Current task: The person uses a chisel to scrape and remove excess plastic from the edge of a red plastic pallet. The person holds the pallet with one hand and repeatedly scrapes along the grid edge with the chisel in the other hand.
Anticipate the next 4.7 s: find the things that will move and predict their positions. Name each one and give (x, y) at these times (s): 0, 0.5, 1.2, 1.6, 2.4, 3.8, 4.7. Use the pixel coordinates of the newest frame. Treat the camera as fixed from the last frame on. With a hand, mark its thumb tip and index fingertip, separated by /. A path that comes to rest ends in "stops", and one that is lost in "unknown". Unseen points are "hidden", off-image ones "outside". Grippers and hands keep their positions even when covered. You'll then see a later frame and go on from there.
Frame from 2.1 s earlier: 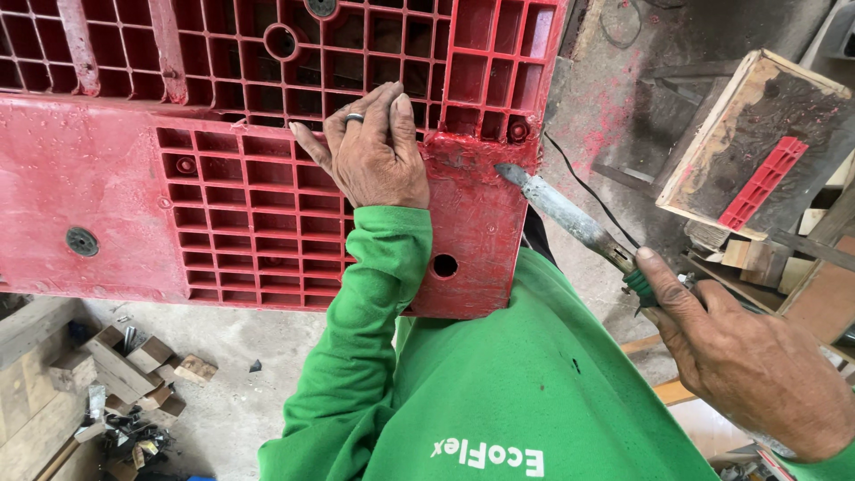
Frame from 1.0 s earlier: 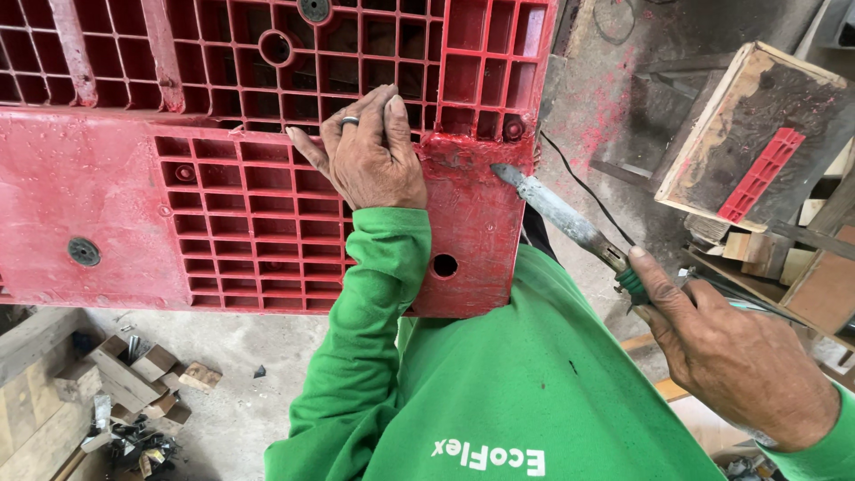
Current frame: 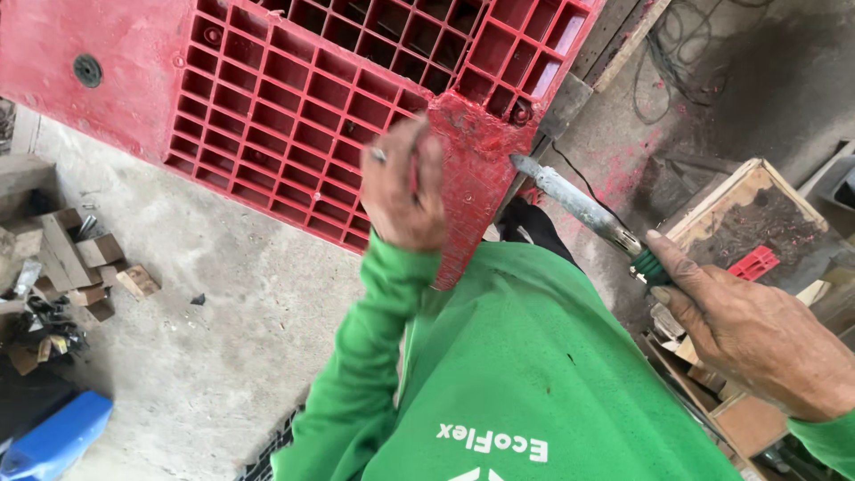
metal chisel-like tool with green and black handle: (625, 240) (628, 226) (622, 233) (610, 236) (602, 230) (602, 238) (596, 247)
left hand: (432, 144)/(421, 122) (475, 225)/(468, 212) (420, 72)/(405, 46) (414, 65)/(405, 47) (414, 64)/(410, 50) (400, 58)/(398, 40) (402, 56)/(402, 41)
right hand: (663, 303)/(655, 233) (671, 287)/(662, 218) (655, 296)/(659, 230) (629, 294)/(637, 233) (634, 297)/(638, 234) (624, 309)/(639, 239) (602, 309)/(621, 243)

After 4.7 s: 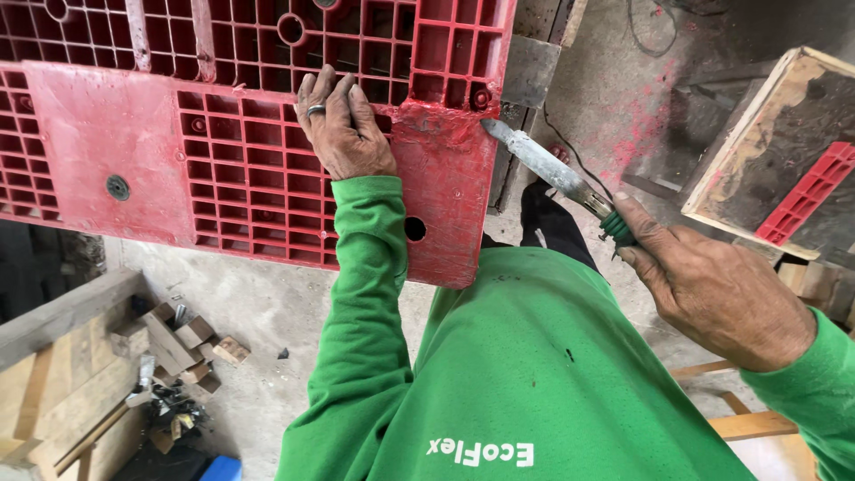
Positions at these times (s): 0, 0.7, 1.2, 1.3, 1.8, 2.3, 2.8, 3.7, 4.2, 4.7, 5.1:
metal chisel-like tool with green and black handle: (594, 204) (560, 236) (552, 234) (554, 233) (568, 213) (572, 197) (581, 215) (611, 195) (621, 163) (625, 162) (621, 180)
left hand: (353, 88)/(351, 74) (358, 80)/(353, 72) (367, 78)/(363, 70) (368, 77)/(364, 70) (367, 76)/(360, 70) (364, 74)/(358, 70) (360, 76)/(356, 74) (356, 82)/(350, 76) stops
right hand: (621, 266)/(620, 192) (591, 283)/(578, 246) (586, 274)/(565, 239) (591, 269)/(563, 238) (616, 232)/(572, 218) (620, 213)/(579, 200) (634, 227)/(584, 218) (648, 248)/(631, 183) (691, 218)/(655, 149) (695, 209)/(668, 155) (673, 230)/(641, 156)

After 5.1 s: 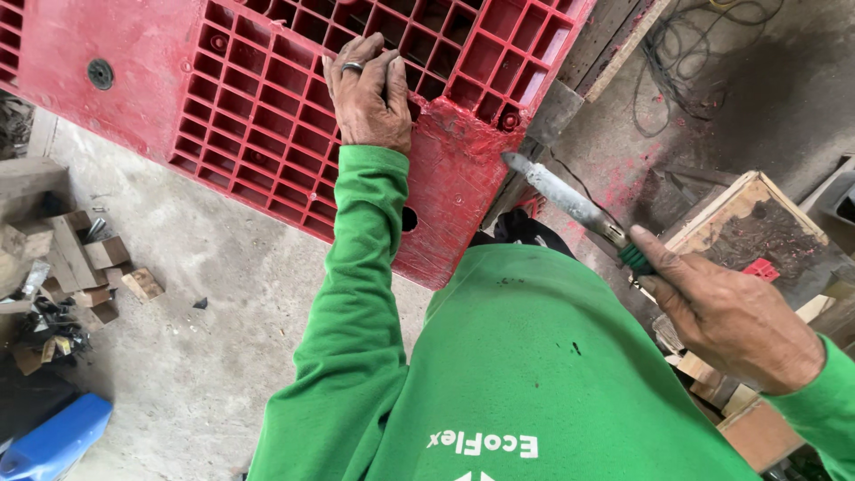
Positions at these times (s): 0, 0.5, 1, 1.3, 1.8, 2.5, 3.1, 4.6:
metal chisel-like tool with green and black handle: (612, 235) (599, 211) (577, 254) (555, 249) (540, 258) (550, 250) (529, 267) (565, 266)
right hand: (641, 292)/(635, 220) (641, 273)/(634, 208) (598, 305)/(601, 253) (567, 298)/(575, 254) (574, 292)/(543, 262) (587, 280)/(554, 254) (556, 312)/(540, 278) (603, 308)/(576, 273)

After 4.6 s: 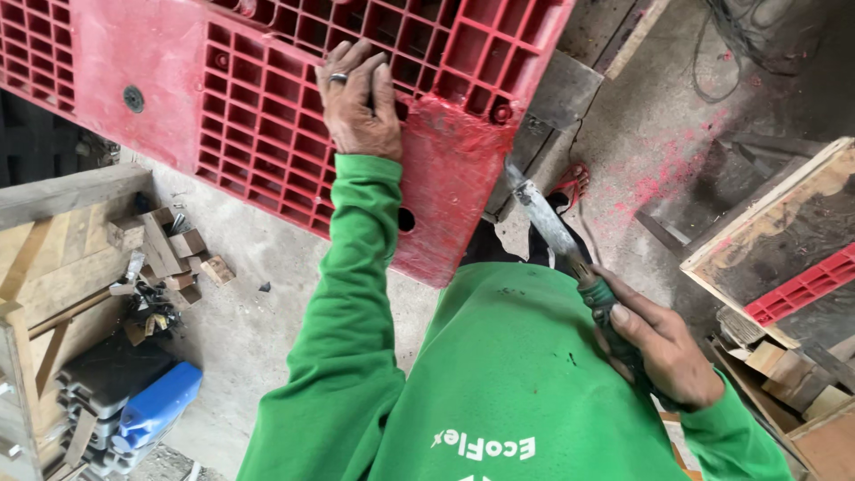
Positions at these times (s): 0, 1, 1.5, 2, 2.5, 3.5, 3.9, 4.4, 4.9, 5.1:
metal chisel-like tool with green and black handle: (580, 267) (498, 222) (445, 195) (441, 210) (477, 233) (456, 218) (455, 216) (505, 240) (556, 241) (556, 247)
left hand: (384, 67)/(381, 56) (366, 24)/(355, 68) (355, 18)/(359, 49) (347, 17)/(355, 29) (350, 17)/(358, 34) (346, 11)/(353, 28) (349, 16)/(355, 29) (345, 12)/(350, 25) (386, 48)/(379, 69) (383, 45)/(377, 63)
right hand: (618, 314)/(594, 274) (504, 298)/(516, 229) (446, 263)/(465, 196) (439, 275)/(460, 209) (461, 303)/(489, 235) (443, 290)/(470, 221) (443, 287)/(468, 217) (501, 314)/(523, 244) (568, 309)/(581, 238) (579, 319)/(581, 251)

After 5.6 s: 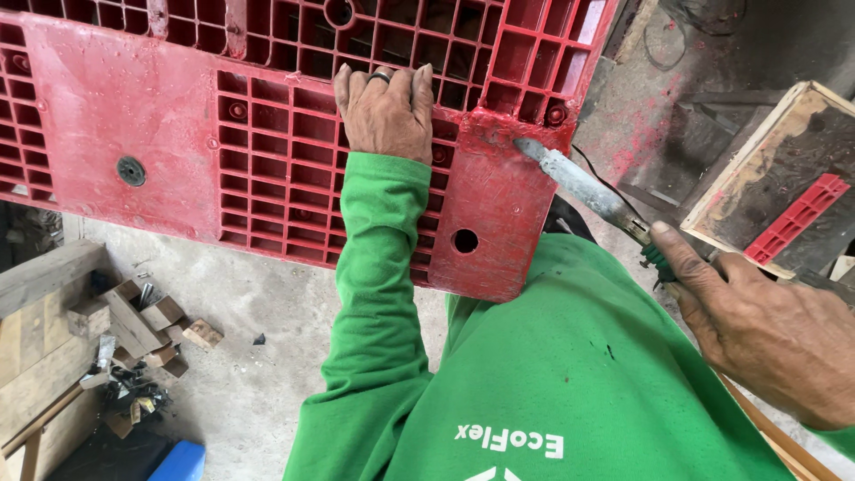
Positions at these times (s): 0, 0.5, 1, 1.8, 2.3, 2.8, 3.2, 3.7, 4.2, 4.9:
metal chisel-like tool with green and black handle: (637, 230) (635, 237) (636, 232) (619, 230) (621, 231) (629, 223) (657, 238) (652, 231) (607, 276) (582, 248)
right hand: (679, 307)/(671, 234) (683, 310)/(669, 241) (675, 307)/(668, 230) (662, 302)/(652, 231) (659, 306)/(653, 234) (657, 308)/(655, 230) (682, 317)/(684, 235) (676, 304)/(677, 228) (625, 324)/(630, 278) (616, 288)/(585, 251)

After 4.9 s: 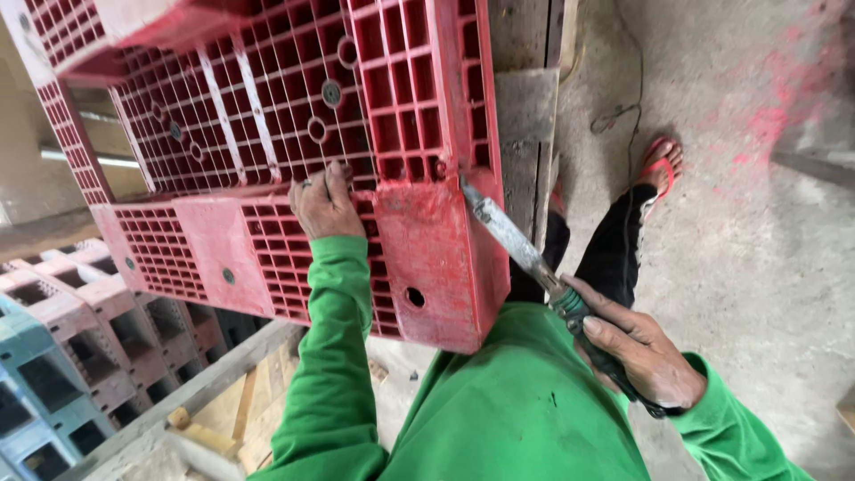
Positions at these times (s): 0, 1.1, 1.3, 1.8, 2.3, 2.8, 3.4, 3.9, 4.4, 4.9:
metal chisel-like tool with green and black handle: (550, 282) outside outside outside outside outside outside outside outside (578, 3)
left hand: (335, 162)/(345, 172) (318, 160)/(332, 174) (322, 162)/(332, 171) (337, 21)/(359, 49) outside/(372, 18) outside/(371, 30) outside/(372, 25) outside/(371, 22) outside/(370, 21) outside/(367, 22)
right hand: (591, 325)/(566, 283) (676, 62)/outside (636, 39)/outside (605, 28)/outside outside (607, 43)/outside (623, 24)/outside (631, 9)/outside (632, 4)/outside outside/(592, 18)

